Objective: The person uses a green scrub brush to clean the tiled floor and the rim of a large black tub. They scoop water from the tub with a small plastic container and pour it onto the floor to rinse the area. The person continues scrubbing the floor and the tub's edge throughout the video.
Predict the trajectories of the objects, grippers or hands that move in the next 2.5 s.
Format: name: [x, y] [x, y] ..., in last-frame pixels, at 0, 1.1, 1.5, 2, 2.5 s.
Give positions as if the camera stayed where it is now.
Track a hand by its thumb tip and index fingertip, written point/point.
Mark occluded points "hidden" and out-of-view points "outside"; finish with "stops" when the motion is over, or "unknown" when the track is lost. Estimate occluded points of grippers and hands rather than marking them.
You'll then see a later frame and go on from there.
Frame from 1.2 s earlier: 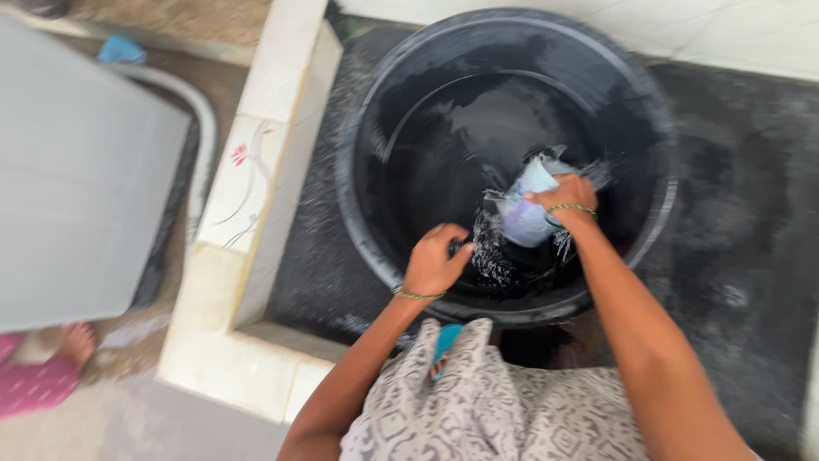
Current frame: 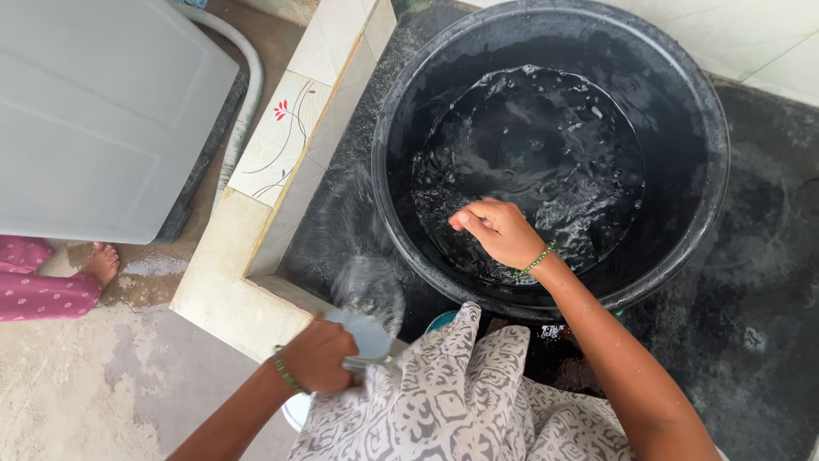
small pale blue plastic container: [358, 339] [503, 200] [539, 140] stops
large black tub: [550, 160] [550, 160] [550, 160] [541, 181] [504, 169]
left hand: [346, 375]/[339, 370] [519, 213]/[498, 197] [424, 213]/[379, 180] [424, 258]/[419, 257] [364, 133]/[334, 137]
right hand: [461, 215]/[454, 221] [603, 191]/[609, 186] [666, 195]/[736, 150] [682, 204]/[701, 181] [530, 305]/[562, 297]

